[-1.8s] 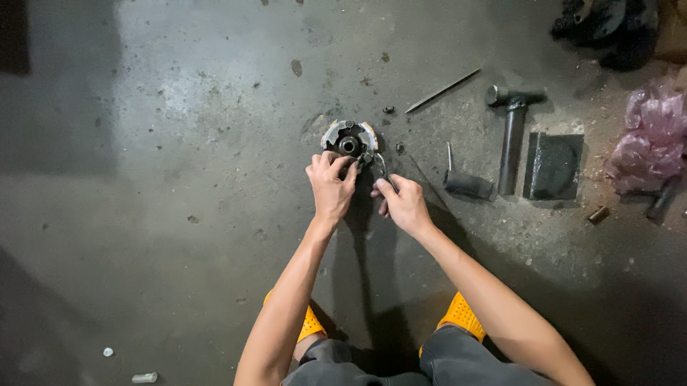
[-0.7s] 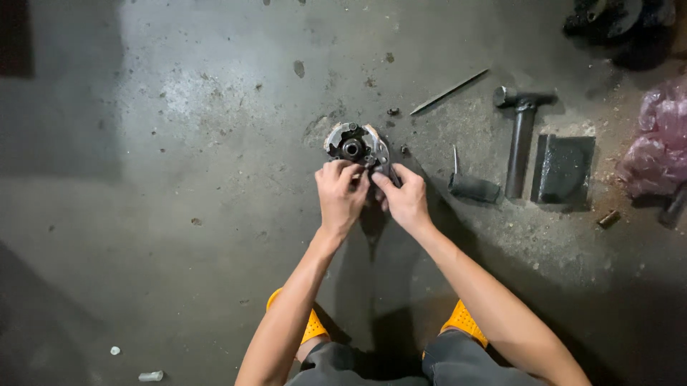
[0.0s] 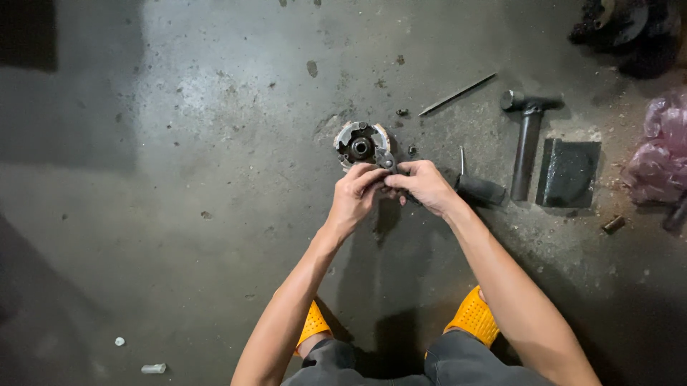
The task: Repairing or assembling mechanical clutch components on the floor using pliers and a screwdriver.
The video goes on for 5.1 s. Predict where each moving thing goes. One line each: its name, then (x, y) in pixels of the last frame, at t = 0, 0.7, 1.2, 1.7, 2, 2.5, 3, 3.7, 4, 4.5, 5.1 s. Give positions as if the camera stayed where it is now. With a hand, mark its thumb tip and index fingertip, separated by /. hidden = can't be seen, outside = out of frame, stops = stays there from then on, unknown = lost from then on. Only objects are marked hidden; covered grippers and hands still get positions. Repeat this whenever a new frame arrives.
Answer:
slip-joint pliers: (391, 166) (401, 158) (389, 169) (388, 167) (382, 164) (429, 130) (401, 158) (399, 176) stops
small dark metal spring clip: (411, 150) (411, 150) (411, 150) (411, 150) (411, 150) (411, 150) (387, 159) (380, 161) stops
left hand: (378, 183)/(380, 168) (364, 167)/(361, 160) (367, 167)/(363, 160) (368, 168)/(364, 160) (368, 168)/(366, 160) (367, 168)/(364, 159) (382, 164)/(390, 158) (376, 168)/(378, 156) (381, 177)/(383, 166) (380, 174)/(382, 163) (381, 174)/(386, 160)
right hand: (389, 178)/(386, 181) (398, 169)/(395, 176) (386, 177)/(384, 185) (387, 175)/(386, 184) (383, 170)/(386, 179) (418, 144)/(427, 141) (394, 172)/(408, 167) (402, 188)/(403, 198) (401, 189)/(408, 196) (398, 188)/(404, 195) (389, 190)/(402, 199)

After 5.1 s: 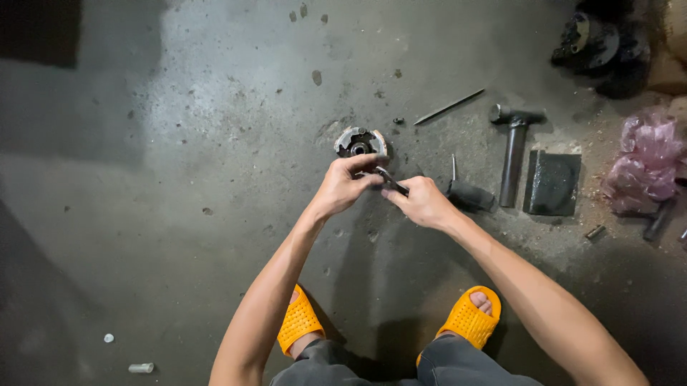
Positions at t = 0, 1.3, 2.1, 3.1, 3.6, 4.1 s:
round centrifugal clutch assembly: (360, 146) (361, 140) (362, 142) (356, 132) stops
slip-joint pliers: (391, 181) (413, 168) (384, 163) (418, 169) (397, 182) (402, 185)
small dark metal spring clip: (398, 120) (398, 120) (398, 120) (382, 137) (384, 169) (388, 173)
left hand: (378, 177)/(383, 164) (361, 164)/(359, 158) (364, 170)/(364, 158) (378, 139)/(382, 132) (383, 178)/(384, 165) (392, 185)/(394, 171)
right hand: (386, 194)/(398, 203) (408, 177)/(399, 184) (386, 173)/(388, 182) (419, 175)/(411, 180) (397, 190)/(399, 203) (396, 197)/(407, 204)

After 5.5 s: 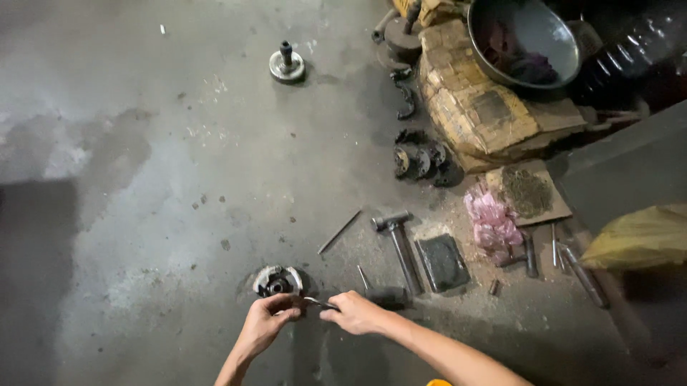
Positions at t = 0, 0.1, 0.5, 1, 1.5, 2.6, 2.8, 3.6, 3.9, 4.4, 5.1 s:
slip-joint pliers: (321, 305) (335, 285) (312, 219) outside outside outside outside outside outside outside outside
small dark metal spring clip: (299, 305) (295, 301) (239, 234) outside outside outside outside outside outside outside outside
left hand: (296, 311)/(298, 300) (294, 308)/(295, 296) (227, 235)/(249, 231) outside outside outside outside outside outside outside outside
right hand: (323, 314)/(335, 313) (336, 298)/(349, 295) (308, 229)/(329, 250) outside outside outside outside outside outside outside outside

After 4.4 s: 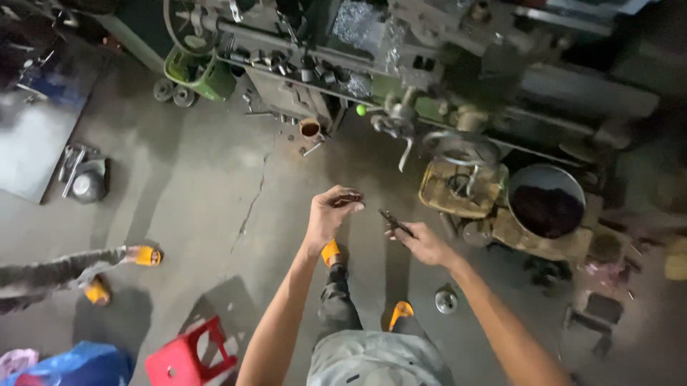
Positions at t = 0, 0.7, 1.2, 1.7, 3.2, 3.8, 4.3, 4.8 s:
slip-joint pliers: (394, 223) (461, 323) outside outside outside outside outside outside
small dark metal spring clip: (356, 199) (457, 317) outside outside outside outside outside outside
left hand: (360, 206)/(358, 197) (450, 323)/(457, 314) outside outside outside outside outside outside
right hand: (393, 231)/(388, 233) (458, 340)/(458, 345) outside outside outside outside outside outside

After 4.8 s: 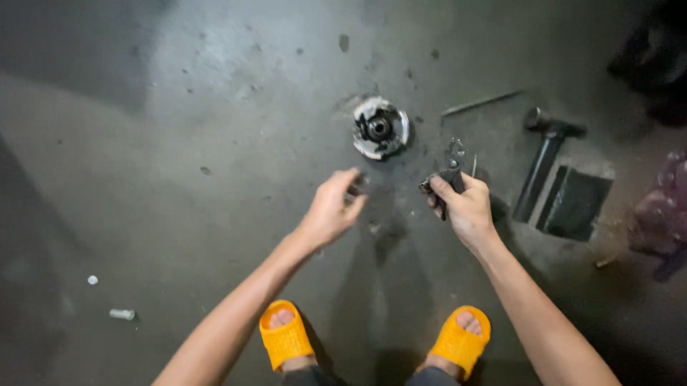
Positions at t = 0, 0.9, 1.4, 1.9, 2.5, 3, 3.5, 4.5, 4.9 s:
round centrifugal clutch assembly: (380, 129) (380, 129) (373, 151) (376, 141) (376, 140) (376, 141) (376, 145) (390, 189) (392, 190)
slip-joint pliers: (455, 165) (418, 125) (406, 166) (424, 173) (409, 180) (404, 163) (444, 103) stops
thin dark-handled screwdriver: (448, 199) (448, 199) (448, 199) (448, 199) (448, 199) (448, 199) (453, 161) (409, 183) (408, 203)
left hand: (362, 197)/(361, 172) (351, 183)/(353, 181) (349, 167)/(346, 165) (374, 161)/(369, 155) (383, 161)/(379, 155) (384, 161)/(381, 154) (381, 178)/(353, 127) (349, 193)/(340, 171) (379, 194)/(369, 169)
right hand: (434, 178)/(430, 184) (412, 135)/(410, 142) (403, 178)/(400, 166) (418, 182)/(405, 184) (408, 193)/(401, 203) (405, 171)/(406, 167) (446, 165)/(462, 164) (410, 187)/(418, 184) (412, 206)/(413, 202)

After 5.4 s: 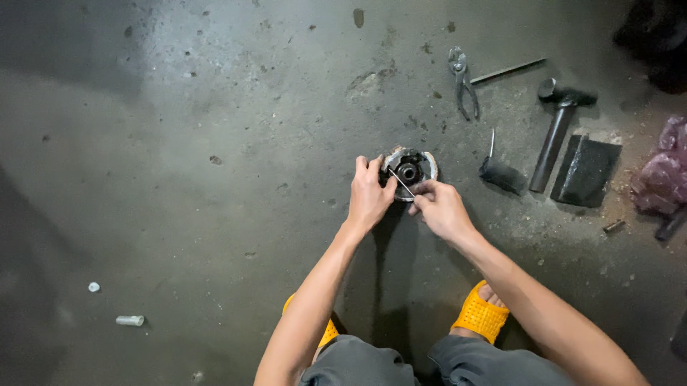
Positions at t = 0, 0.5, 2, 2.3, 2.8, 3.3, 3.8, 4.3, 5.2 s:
round centrifugal clutch assembly: (409, 174) (410, 171) (409, 167) (409, 167) (412, 166) (412, 164) (415, 153) (416, 167) (410, 163)
thin dark-handled screwdriver: (413, 196) (407, 187) (442, 171) (429, 164) (424, 189) (413, 183) (443, 165) (477, 144) (432, 155)
left hand: (392, 176)/(383, 156) (391, 175)/(383, 163) (415, 201)/(384, 175) (392, 186)/(368, 162) (396, 171)/(383, 150) (395, 170)/(386, 157) (391, 161)/(390, 158) (414, 185)/(400, 145) (386, 179)/(367, 156)
right hand: (418, 197)/(412, 193) (417, 193)/(411, 186) (445, 173)/(448, 169) (432, 163)/(434, 158) (430, 192)/(427, 189) (421, 190)/(418, 188) (404, 177)/(405, 175) (482, 149)/(484, 141) (434, 160)/(442, 154)

